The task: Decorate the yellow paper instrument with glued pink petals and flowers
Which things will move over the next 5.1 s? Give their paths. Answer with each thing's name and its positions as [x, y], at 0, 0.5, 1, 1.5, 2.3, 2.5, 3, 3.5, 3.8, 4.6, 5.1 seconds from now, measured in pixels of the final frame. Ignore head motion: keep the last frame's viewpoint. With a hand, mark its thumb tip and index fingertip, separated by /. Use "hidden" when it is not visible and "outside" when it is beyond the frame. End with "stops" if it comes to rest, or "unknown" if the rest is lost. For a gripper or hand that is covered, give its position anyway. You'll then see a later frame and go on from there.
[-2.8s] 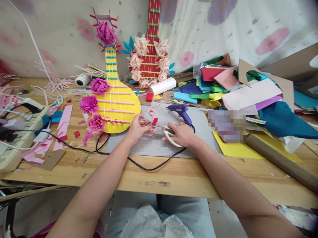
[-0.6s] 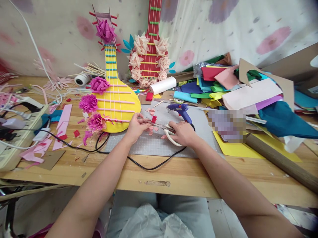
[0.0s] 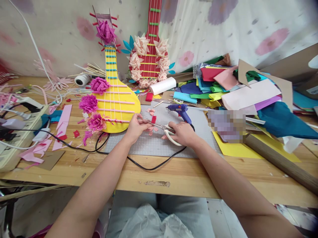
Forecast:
white-handled scissors: [166, 129] [168, 127] [166, 122] [167, 123] [169, 127] stops
small red paper piece: [154, 119] [145, 115] [149, 119] [151, 125] [150, 117] [149, 119] [152, 122] stops
blue hot glue gun: [180, 109] [180, 109] [180, 109] [180, 109] [180, 109] [180, 109] [180, 110] [181, 121] [176, 126] stops
left hand: [153, 124]/[142, 118] [146, 118]/[136, 116] [149, 123]/[141, 119] [154, 129]/[147, 120] [151, 117]/[143, 116] [149, 118]/[140, 117] [151, 122]/[143, 118] [151, 122]/[143, 118] stops
right hand: [163, 136]/[170, 130] [168, 133]/[173, 130] [169, 126]/[172, 122] [154, 124]/[153, 119] [152, 117]/[157, 117] [155, 119]/[160, 118] [174, 116]/[180, 116] [175, 127]/[178, 131] [171, 131]/[170, 130] stops

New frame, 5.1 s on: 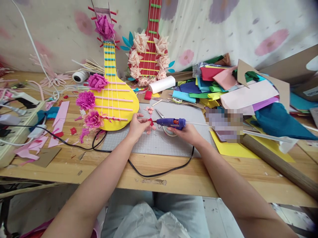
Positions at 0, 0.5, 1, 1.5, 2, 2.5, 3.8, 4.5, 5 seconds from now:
blue hot glue gun: [174, 123] [173, 122] [174, 124] [191, 108] stops
right hand: [168, 129]/[167, 127] [167, 127]/[166, 126] [168, 129]/[168, 127] [185, 111]/[186, 114] [190, 126]/[197, 127] [156, 123]/[157, 120] [153, 127]/[158, 120] [153, 125]/[159, 119] [154, 124]/[159, 118]

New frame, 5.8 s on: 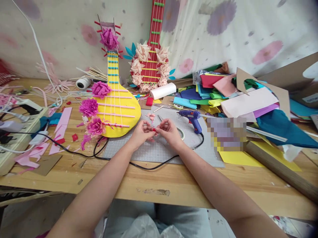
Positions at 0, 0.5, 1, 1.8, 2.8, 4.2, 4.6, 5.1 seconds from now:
right hand: [155, 128]/[162, 125] [162, 122]/[165, 121] [158, 126]/[161, 131] [158, 126]/[158, 128] [156, 132]/[161, 126] [156, 134]/[153, 133] [156, 133]/[154, 134] [155, 131]/[155, 131]

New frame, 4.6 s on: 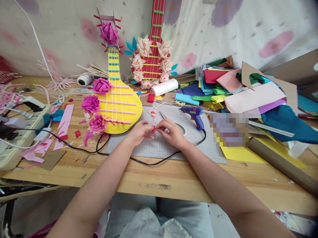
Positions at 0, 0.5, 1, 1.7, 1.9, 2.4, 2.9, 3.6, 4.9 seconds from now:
small red paper piece: [154, 130] [155, 127] [156, 128] [157, 126] stops
right hand: [157, 129]/[155, 130] [156, 127]/[157, 128] [156, 127]/[157, 127] [158, 124]/[163, 121] [158, 122]/[165, 120] [160, 121]/[165, 120] [158, 122]/[166, 115] [159, 122]/[168, 117] [174, 128]/[178, 129]

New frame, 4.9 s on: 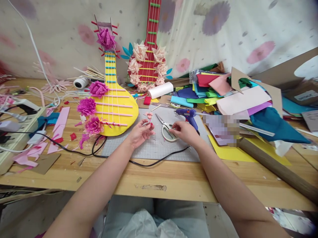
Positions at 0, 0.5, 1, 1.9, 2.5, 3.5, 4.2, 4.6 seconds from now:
white-handled scissors: [166, 127] [170, 121] [162, 133] [165, 130] [172, 124] [175, 124] stops
small red paper piece: [152, 126] [151, 125] [149, 126] [150, 124] [152, 126] [158, 129] stops
left hand: [153, 125]/[148, 121] [150, 125]/[148, 121] [149, 125]/[147, 121] [150, 125]/[147, 121] [153, 127]/[148, 123] [159, 133]/[155, 126] [160, 132]/[155, 127] [160, 131]/[154, 124]
right hand: [169, 130]/[173, 130] [169, 127]/[173, 125] [158, 141]/[167, 137] [163, 132]/[169, 134] [172, 126]/[175, 124] [160, 129]/[159, 129] stops

